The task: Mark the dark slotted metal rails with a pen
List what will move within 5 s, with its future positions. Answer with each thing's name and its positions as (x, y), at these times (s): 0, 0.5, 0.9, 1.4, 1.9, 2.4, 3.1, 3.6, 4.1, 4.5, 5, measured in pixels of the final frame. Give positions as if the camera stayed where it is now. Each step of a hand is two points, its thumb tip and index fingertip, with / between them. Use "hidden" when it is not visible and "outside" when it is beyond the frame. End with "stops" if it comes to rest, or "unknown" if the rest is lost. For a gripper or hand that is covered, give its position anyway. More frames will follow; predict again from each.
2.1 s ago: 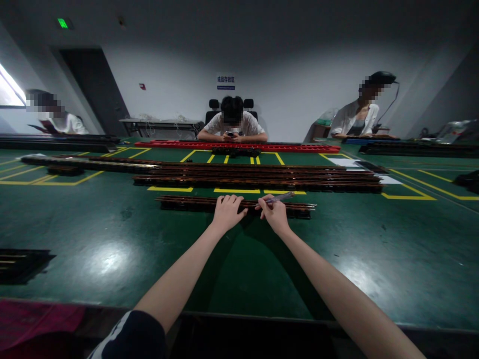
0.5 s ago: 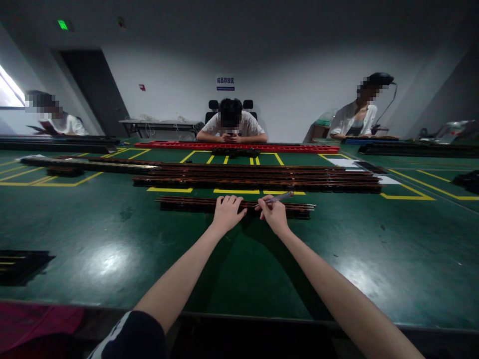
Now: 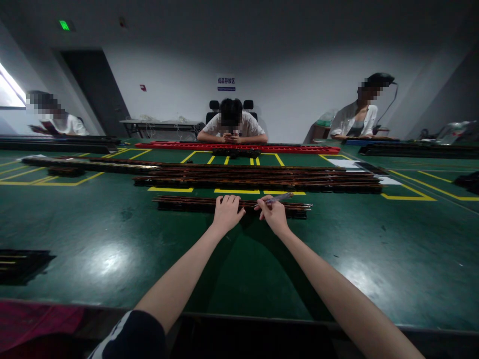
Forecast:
bundle of short dark slotted metal rails: (234, 206) (233, 207) (234, 206) (233, 206) (231, 207) (228, 207) (223, 206) (222, 206) (220, 206) stops

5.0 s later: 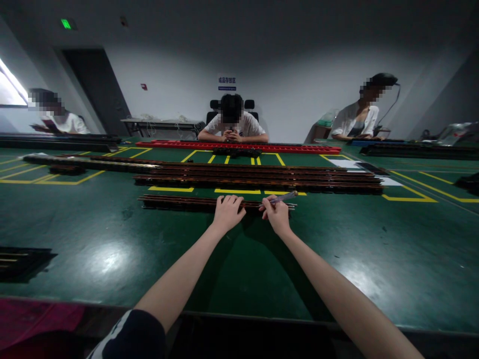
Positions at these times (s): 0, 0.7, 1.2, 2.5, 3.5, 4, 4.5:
bundle of short dark slotted metal rails: (219, 205) (218, 205) (218, 205) (214, 205) (208, 205) stops

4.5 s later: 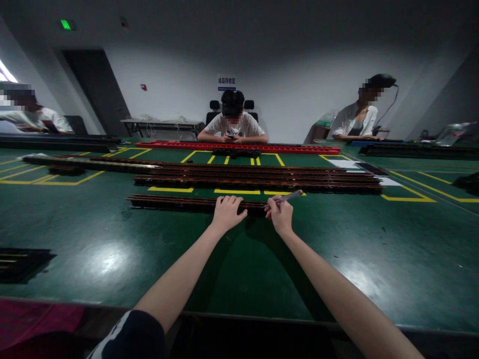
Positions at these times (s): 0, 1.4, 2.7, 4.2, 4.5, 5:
bundle of short dark slotted metal rails: (207, 205) (207, 206) (205, 205) (194, 204) stops
gray marker pen: (286, 197) (289, 198) (285, 198) (284, 198) (289, 198) (278, 208)
left hand: (246, 209)/(244, 201) (246, 207)/(243, 201) (244, 207)/(244, 202) (237, 205)/(243, 200) stops

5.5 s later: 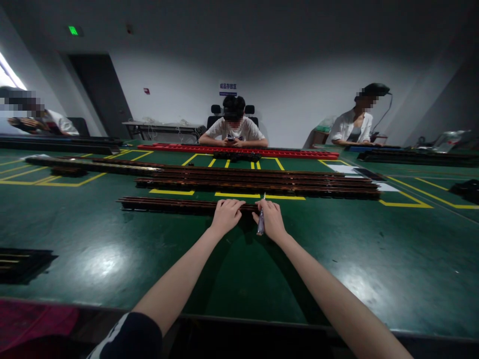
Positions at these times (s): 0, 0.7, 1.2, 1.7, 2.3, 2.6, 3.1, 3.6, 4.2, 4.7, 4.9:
bundle of short dark slotted metal rails: (198, 207) (214, 208) (219, 207) (227, 209) (243, 210) (247, 211) (258, 211) (273, 213) (289, 216) (299, 216) (299, 217)
left hand: (238, 209)/(245, 203) (237, 210)/(242, 202) (236, 210)/(241, 202) (236, 210)/(241, 202) (235, 210)/(242, 202) (235, 210)/(242, 202) (235, 210)/(240, 202) (234, 210)/(240, 202) (235, 209)/(240, 203) (235, 209)/(240, 203) (227, 202)/(234, 200)
right hand: (255, 212)/(256, 211) (267, 212)/(261, 211) (263, 211)/(259, 211) (255, 213)/(258, 212) (261, 213)/(261, 212) (263, 212)/(260, 210) (261, 213)/(259, 211) (260, 213)/(259, 211) (259, 213)/(259, 212) (267, 210)/(262, 211) (268, 208)/(263, 211)

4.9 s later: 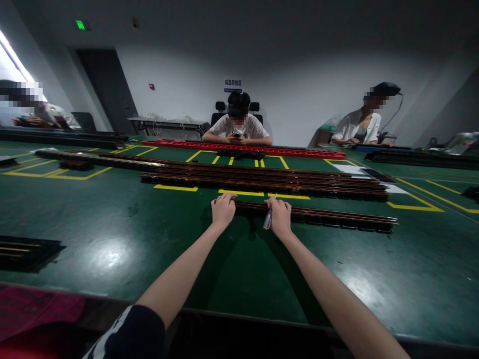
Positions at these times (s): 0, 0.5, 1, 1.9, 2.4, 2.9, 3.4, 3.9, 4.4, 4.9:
gray marker pen: (269, 216) (275, 216) (279, 197) (260, 194) (255, 199) (260, 195) (261, 194) (266, 194) stops
left hand: (230, 199)/(238, 198) (232, 198)/(232, 211) (230, 198)/(231, 212) (230, 197)/(232, 212) (228, 198)/(231, 210) (229, 198)/(232, 211) (229, 197)/(232, 210) (233, 198)/(233, 211) (226, 198)/(228, 211) (226, 197)/(229, 207)
right hand: (272, 207)/(267, 209) (276, 208)/(273, 207) (264, 184)/(257, 192) (244, 198)/(245, 202) (242, 202)/(242, 204) (246, 200)/(246, 202) (246, 199)/(247, 201) (248, 197)/(251, 200) (250, 197)/(253, 201) (254, 198)/(255, 201)

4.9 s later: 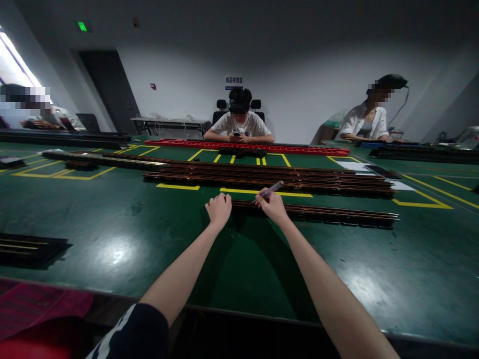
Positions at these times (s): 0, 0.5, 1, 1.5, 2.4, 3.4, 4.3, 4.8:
bundle of short dark slotted metal rails: (305, 213) (304, 213) (303, 213) (301, 213) (296, 212) (296, 213) (288, 212) (286, 212)
gray marker pen: (271, 190) (273, 190) (274, 190) (275, 190) (277, 188) (280, 189) stops
left hand: (228, 196)/(231, 205) (242, 204)/(244, 201) (241, 207)/(247, 201) (239, 205)/(245, 201) (244, 207)/(247, 200) (246, 207)/(249, 201) (238, 205)/(247, 200) (237, 206)/(247, 201)
right hand: (256, 196)/(257, 199) (256, 196)/(257, 199) (258, 194)/(259, 198) (257, 193)/(260, 198) (262, 194)/(264, 198) (263, 191)/(266, 197) (262, 192)/(264, 198) (266, 190)/(268, 197)

